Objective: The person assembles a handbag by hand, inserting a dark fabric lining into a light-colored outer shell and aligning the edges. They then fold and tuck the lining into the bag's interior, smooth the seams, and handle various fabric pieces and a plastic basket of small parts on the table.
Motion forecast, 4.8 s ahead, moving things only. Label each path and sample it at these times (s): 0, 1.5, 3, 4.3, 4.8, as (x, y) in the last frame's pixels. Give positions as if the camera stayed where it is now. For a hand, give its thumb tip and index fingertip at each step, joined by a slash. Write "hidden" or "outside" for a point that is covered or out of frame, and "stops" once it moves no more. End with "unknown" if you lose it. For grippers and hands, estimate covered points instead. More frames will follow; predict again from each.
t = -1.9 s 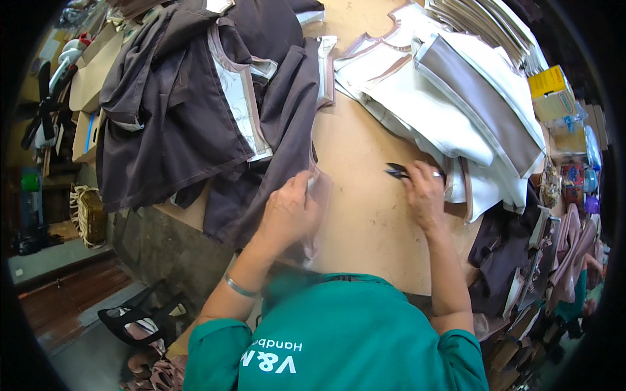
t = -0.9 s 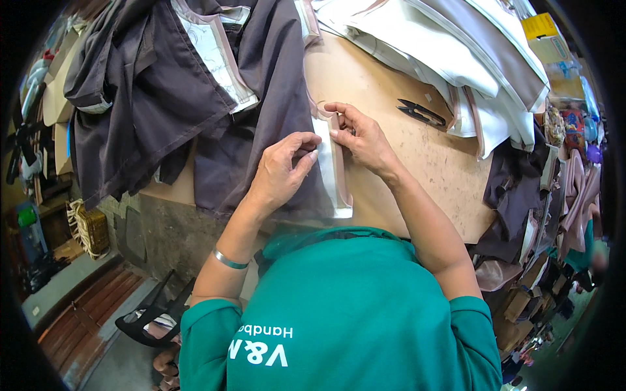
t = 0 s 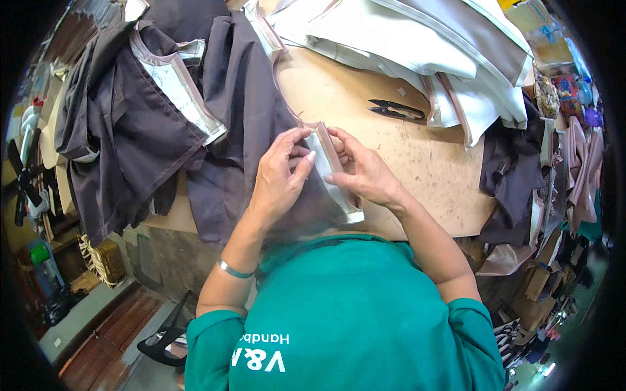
dark fabric lining with pink trim: (245, 127) (339, 179) (288, 129) (297, 161) (329, 166)
white handbag shell with taupe base: (421, 29) (421, 29) (421, 29) (421, 29) (453, 14)
left hand: (312, 157)/(308, 129) (340, 146)/(318, 150) (350, 125)/(338, 104) (355, 38)/(358, 10) outside
right hand: (331, 173)/(326, 133) (442, 155)/(437, 159) (384, 196)/(376, 159) (396, 226)/(393, 199) (423, 216)/(424, 201)

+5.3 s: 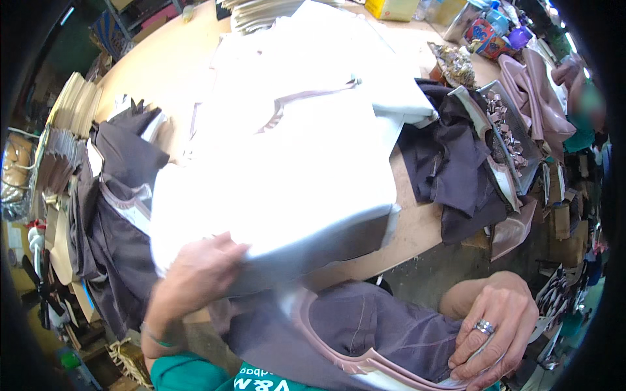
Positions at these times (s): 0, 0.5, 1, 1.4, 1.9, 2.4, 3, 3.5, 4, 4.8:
dark fabric lining with pink trim: (328, 337) (345, 356) (301, 252) (314, 235) (315, 228) (318, 223) (327, 217) (329, 218) (333, 219) (313, 229)
white handbag shell with taupe base: (279, 191) (278, 226) (278, 226) (278, 226) (225, 197) (227, 192) (242, 184) (242, 185) (241, 185) (223, 191)
left hand: (238, 254)/(250, 240) (302, 359)/(332, 319) (240, 259)/(228, 226) (292, 180)/(282, 172) (293, 173)/(281, 167) (290, 176)/(283, 169) (284, 180)/(283, 176) (277, 182)/(279, 182) (273, 178)/(274, 179) (289, 182)/(285, 182)
right hand: (494, 376)/(472, 384) (509, 336)/(504, 336) (374, 165)/(361, 152) (373, 151)/(369, 140) (374, 139)/(371, 134) (378, 144)/(378, 137) (378, 140)/(377, 137) (376, 141)/(381, 136) (369, 136)/(372, 121) (383, 137)/(386, 123)

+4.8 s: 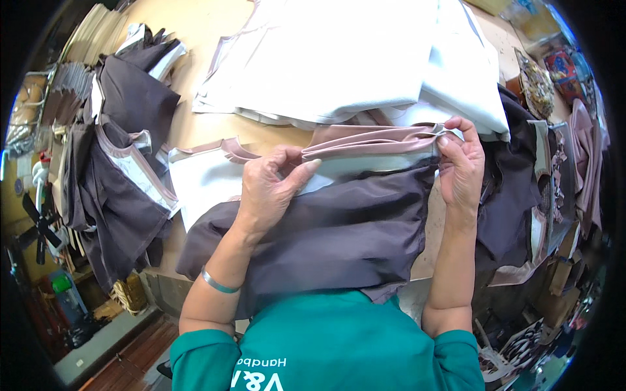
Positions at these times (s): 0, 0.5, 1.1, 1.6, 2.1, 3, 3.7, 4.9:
dark fabric lining with pink trim: (328, 230) (319, 232) (319, 235) (324, 232) (340, 227) (356, 240) (365, 235) (369, 235)
white handbag shell with taupe base: (217, 178) (212, 180) (209, 179) (212, 179) (218, 172) (254, 178) (264, 174) (264, 171)
left hand: (311, 164)/(306, 160) (315, 167)/(306, 158) (320, 168)/(300, 143) (314, 167)/(312, 131) (329, 170)/(326, 139) (385, 170)/(384, 148) (389, 177)/(405, 152) (383, 187)/(400, 156)
right hand: (441, 140)/(449, 122) (441, 138)/(449, 119) (439, 137)/(447, 117) (440, 140)/(446, 121) (433, 144)/(444, 128) (426, 155)/(433, 141) (431, 153)/(425, 143) (423, 169)/(429, 156)

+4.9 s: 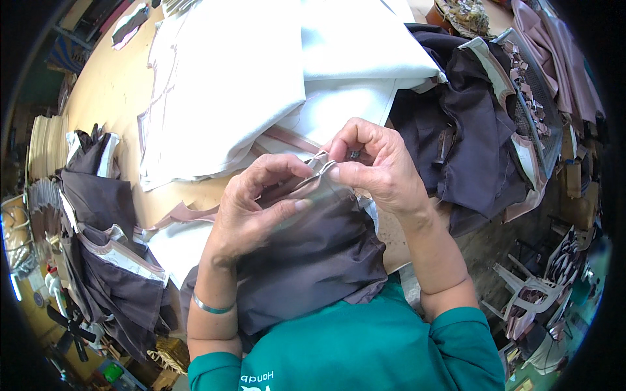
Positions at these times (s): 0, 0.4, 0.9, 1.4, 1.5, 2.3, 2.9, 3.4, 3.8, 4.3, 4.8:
dark fabric lining with pink trim: (298, 262) (298, 263) (299, 260) (295, 258) (296, 259) (269, 270) (268, 278) (270, 280) (270, 280) (270, 281) (266, 277)
white handbag shell with taupe base: (184, 242) (184, 242) (187, 238) (185, 240) (183, 240) (170, 249) (184, 246) (186, 247) (187, 247) (186, 248) (181, 251)
left hand: (303, 207)/(304, 170) (301, 204)/(302, 162) (303, 210)/(308, 168) (307, 204)/(299, 159) (309, 201)/(298, 154) (258, 215)/(235, 173) (261, 217)/(236, 197) (260, 221)/(245, 214) (261, 223)/(244, 219) (257, 222)/(240, 220) (251, 218)/(236, 221)
right hand: (335, 172)/(335, 156) (331, 167)/(331, 146) (334, 163)/(327, 136) (334, 165)/(332, 135) (335, 162)/(334, 132) (353, 143)/(356, 112) (368, 132)/(373, 106) (369, 134)/(375, 109) (376, 136)/(380, 108) (378, 133)/(383, 107) (368, 138)/(377, 107)

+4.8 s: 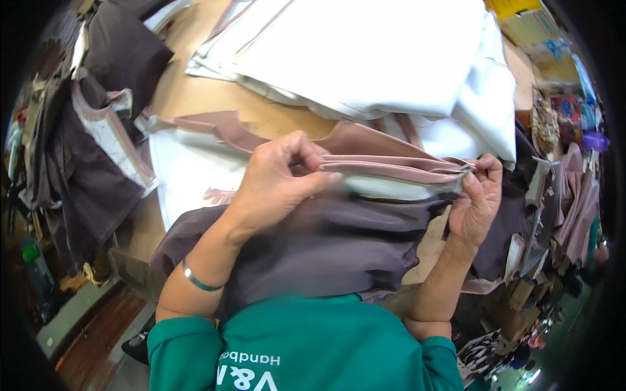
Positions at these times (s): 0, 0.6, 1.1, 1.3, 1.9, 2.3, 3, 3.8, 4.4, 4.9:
dark fabric lining with pink trim: (308, 246) (332, 241) (330, 241) (337, 242) (369, 245) (378, 252) (381, 246) stops
white handbag shell with taupe base: (210, 166) (224, 157) (225, 158) (229, 163) (263, 158) (291, 166) (285, 159) (287, 153) stops
left hand: (333, 177)/(313, 171) (332, 175)/(327, 160) (331, 174)/(334, 157) (318, 195)/(350, 184) (330, 184)/(385, 186) (354, 191)/(395, 193) (363, 192)/(414, 192) (369, 200)/(415, 194) (366, 198)/(417, 190) (371, 191)/(419, 188)
right hand: (465, 177)/(483, 161) (456, 166)/(468, 153) (454, 164)/(468, 154) (448, 162)/(462, 151) (445, 168)/(459, 158) (444, 175)/(454, 160) (442, 188)/(449, 181) (442, 180)/(443, 171) (441, 183)/(450, 173) (444, 180)/(444, 148)

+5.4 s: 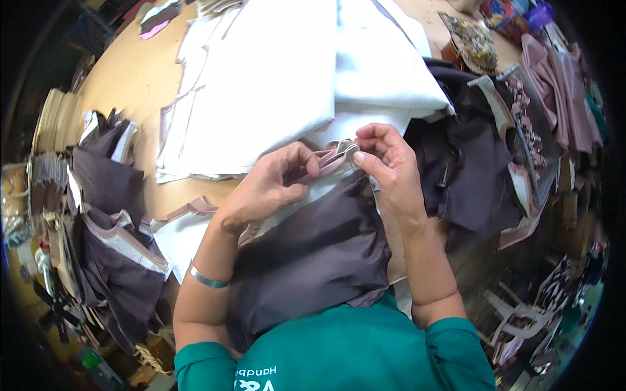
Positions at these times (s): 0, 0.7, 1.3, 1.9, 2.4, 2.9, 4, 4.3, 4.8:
dark fabric lining with pink trim: (308, 254) (289, 273) (287, 292) (279, 340) (306, 329) (285, 305) (255, 288) (231, 291) (233, 285)
white handbag shell with taupe base: (191, 235) (196, 233) (251, 214) (274, 235) (200, 171) hidden (243, 117) stops
left hand: (307, 196)/(316, 172) (280, 199)/(287, 185) (311, 193)/(308, 183) (214, 222)/(210, 201) unknown
right hand: (356, 156)/(358, 134) (375, 193)/(376, 189) (361, 268)/(361, 262) (425, 339)/(383, 335) (449, 332)/(418, 331) (411, 270)/(398, 252) (335, 260)/(315, 224) (324, 277)/(301, 274) (318, 281)/(308, 262)

